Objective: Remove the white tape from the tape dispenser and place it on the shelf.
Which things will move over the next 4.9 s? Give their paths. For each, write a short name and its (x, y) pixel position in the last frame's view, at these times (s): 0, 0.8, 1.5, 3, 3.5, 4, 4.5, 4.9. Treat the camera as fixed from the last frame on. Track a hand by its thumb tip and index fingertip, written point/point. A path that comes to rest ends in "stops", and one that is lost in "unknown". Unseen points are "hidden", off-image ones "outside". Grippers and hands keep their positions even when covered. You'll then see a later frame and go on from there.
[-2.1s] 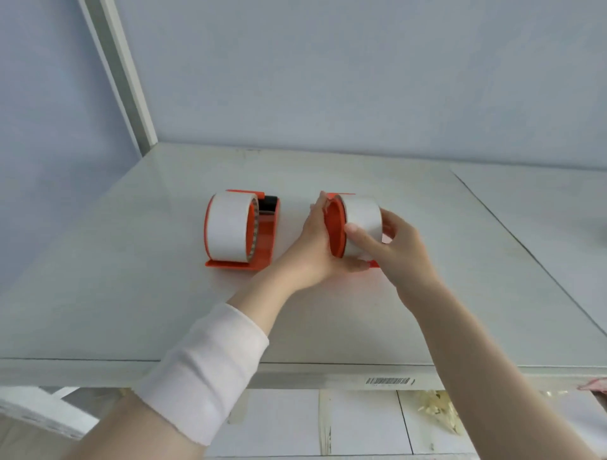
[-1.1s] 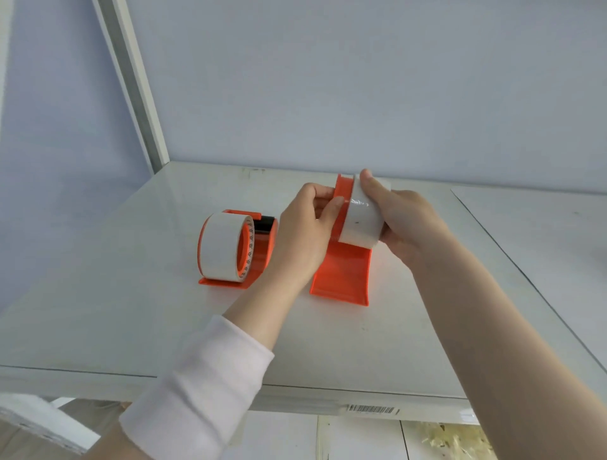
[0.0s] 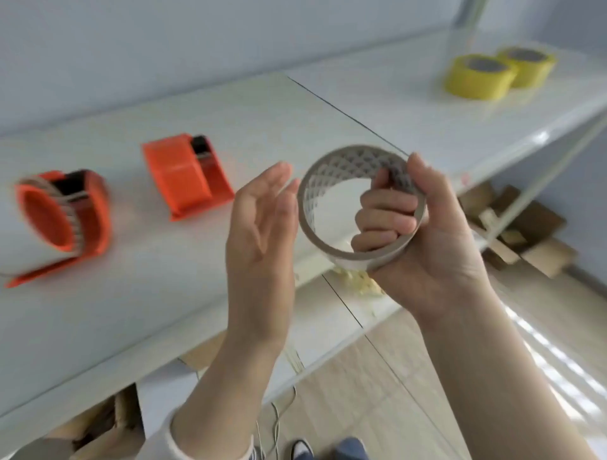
white tape roll: (361, 207) outside outside outside outside outside outside outside
left hand: (293, 192)/(296, 164) outside outside outside outside outside outside (595, 29)/(569, 28)
right hand: (413, 158)/(392, 175) outside outside outside outside outside outside outside/(580, 25)

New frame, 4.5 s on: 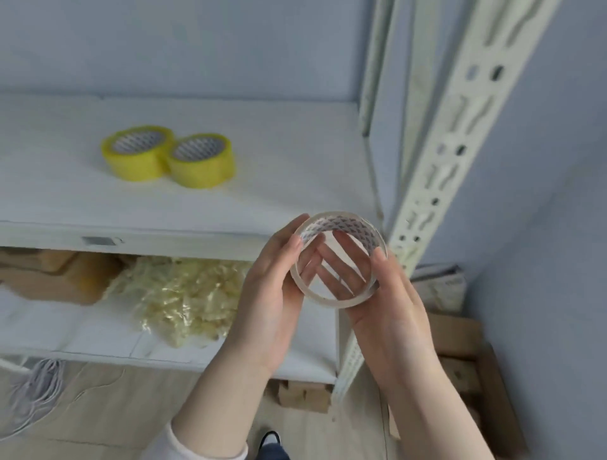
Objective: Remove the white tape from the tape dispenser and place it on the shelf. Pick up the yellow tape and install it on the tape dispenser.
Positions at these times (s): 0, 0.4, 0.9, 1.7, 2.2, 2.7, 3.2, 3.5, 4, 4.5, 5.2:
white tape roll: (338, 260) (271, 149) (290, 146) (286, 148) (286, 148) hidden hidden hidden hidden hidden hidden
yellow tape roll: (200, 159) (200, 159) (200, 159) (200, 159) (187, 151) (1, 327) outside outside outside outside outside
left hand: (300, 238)/(316, 219) (257, 155)/(264, 144) (278, 151)/(285, 160) (160, 160)/(160, 154) (162, 151)/(164, 153) outside outside outside outside outside outside
right hand: (372, 249)/(349, 227) (304, 144)/(307, 147) (315, 143)/(326, 132) (227, 142)/(236, 147) (218, 139)/(219, 134) (52, 306)/(52, 285) outside outside outside outside outside

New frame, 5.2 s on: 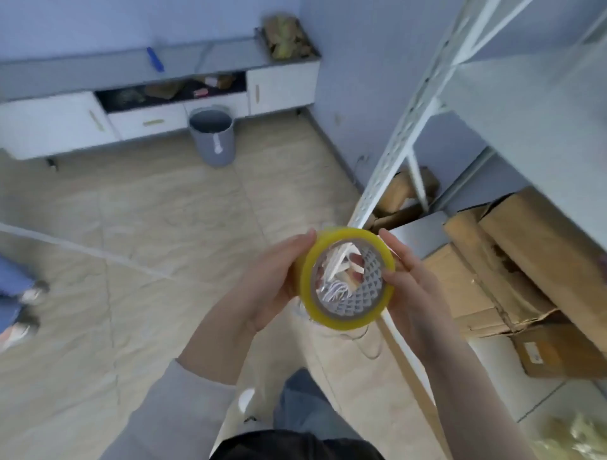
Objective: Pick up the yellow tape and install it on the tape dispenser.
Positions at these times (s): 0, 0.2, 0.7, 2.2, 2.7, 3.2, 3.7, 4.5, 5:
yellow tape roll: (345, 278) (431, 214) outside outside outside outside outside outside outside
left hand: (317, 233)/(332, 258) (412, 170)/(418, 188) outside outside outside outside outside outside outside
right hand: (374, 271)/(372, 233) (466, 213)/(474, 170) outside outside outside outside outside outside outside

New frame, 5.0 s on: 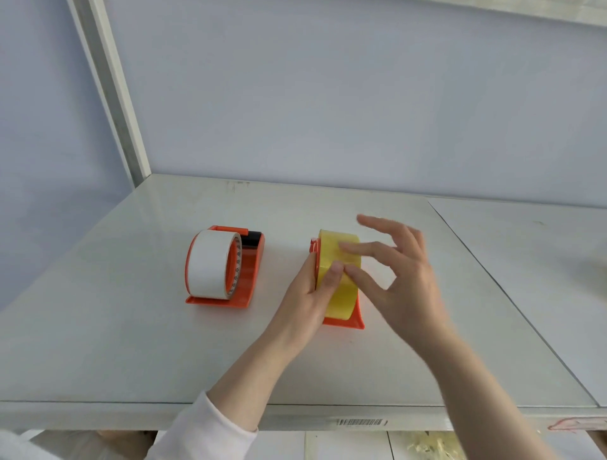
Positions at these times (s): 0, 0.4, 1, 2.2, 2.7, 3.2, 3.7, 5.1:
orange tape dispenser: (332, 287) (323, 285) (325, 283) (325, 280) (322, 277) (328, 279) (338, 280) (346, 282)
yellow tape roll: (339, 273) (343, 286) (342, 287) (341, 286) (344, 291) (344, 294) (343, 301) (340, 302)
left hand: (341, 263)/(350, 244) (353, 291)/(354, 269) (355, 263)/(369, 281) (354, 253)/(369, 275) (354, 265)/(372, 279) (355, 263)/(371, 280) (354, 275)/(364, 285) (351, 286)/(360, 298)
right hand: (346, 261)/(339, 239) (356, 174)/(350, 181) (333, 204)/(342, 196) (340, 220)/(339, 237) (351, 193)/(346, 199) (365, 214)/(365, 217) (388, 228)/(364, 225) (342, 218)/(350, 222)

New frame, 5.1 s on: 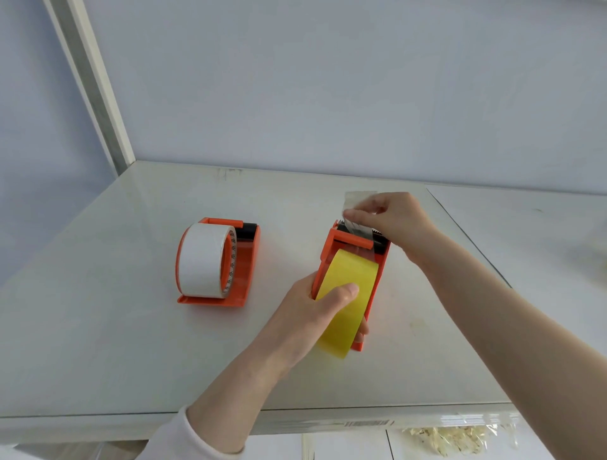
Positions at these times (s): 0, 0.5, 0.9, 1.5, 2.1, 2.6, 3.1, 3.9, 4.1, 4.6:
orange tape dispenser: (353, 280) (360, 259) (370, 247) (380, 248) (385, 257) (405, 219) (349, 252) (435, 259) (419, 247) (385, 249)
yellow tape roll: (345, 302) (339, 277) (343, 264) (339, 262) (340, 267) (361, 191) (348, 225) (369, 234) (350, 216) (331, 217)
left hand: (358, 284)/(366, 296) (353, 259)/(366, 273) (355, 236)/(371, 254) (349, 228)/(373, 251) (345, 237)/(375, 259) (382, 141)/(400, 179) (372, 187)/(370, 200) (390, 175)/(400, 206) (344, 147)/(378, 188) (317, 137)/(364, 194)
right hand: (344, 209)/(352, 213) (367, 179)/(365, 191) (412, 188)/(424, 162) (378, 249)/(368, 200) (424, 153)/(421, 150) (416, 183)/(409, 176) (339, 302)/(344, 294) (413, 217)/(406, 173) (408, 239)/(393, 185) (441, 205)/(443, 196)

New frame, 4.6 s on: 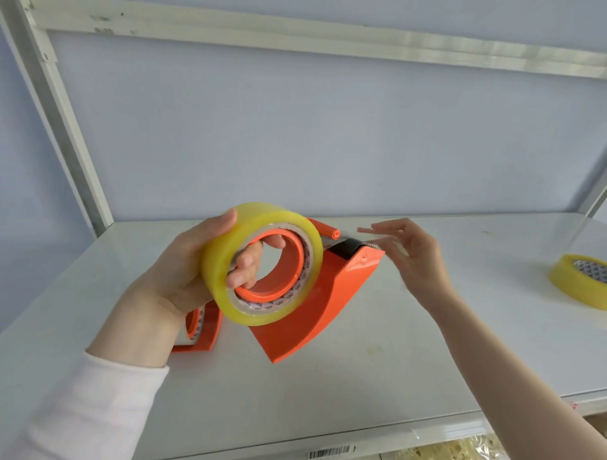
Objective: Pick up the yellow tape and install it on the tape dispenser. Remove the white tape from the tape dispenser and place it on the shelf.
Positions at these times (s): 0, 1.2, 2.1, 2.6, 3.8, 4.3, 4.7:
white tape roll: (190, 331) (190, 331) (190, 331) (190, 331) (103, 294) (184, 314) (140, 399)
orange tape dispenser: (308, 285) (322, 253) (290, 322) (260, 325) stops
orange tape dispenser: (204, 330) (204, 330) (204, 330) (204, 330) (133, 332) (174, 321) (184, 318)
yellow tape roll: (263, 264) (293, 235) (294, 307) (309, 307) stops
left hand: (242, 206)/(289, 243) (306, 191)/(318, 217) (306, 282)/(305, 305) (160, 347)/(133, 278) (146, 265)/(148, 272) (168, 309)/(160, 311) (129, 355)/(127, 328)
right hand: (376, 240)/(373, 233) (289, 309)/(315, 284) (283, 395)/(269, 390) (154, 314)/(218, 276) (167, 241)/(203, 241) (238, 269)/(263, 259) (242, 346)/(223, 351)

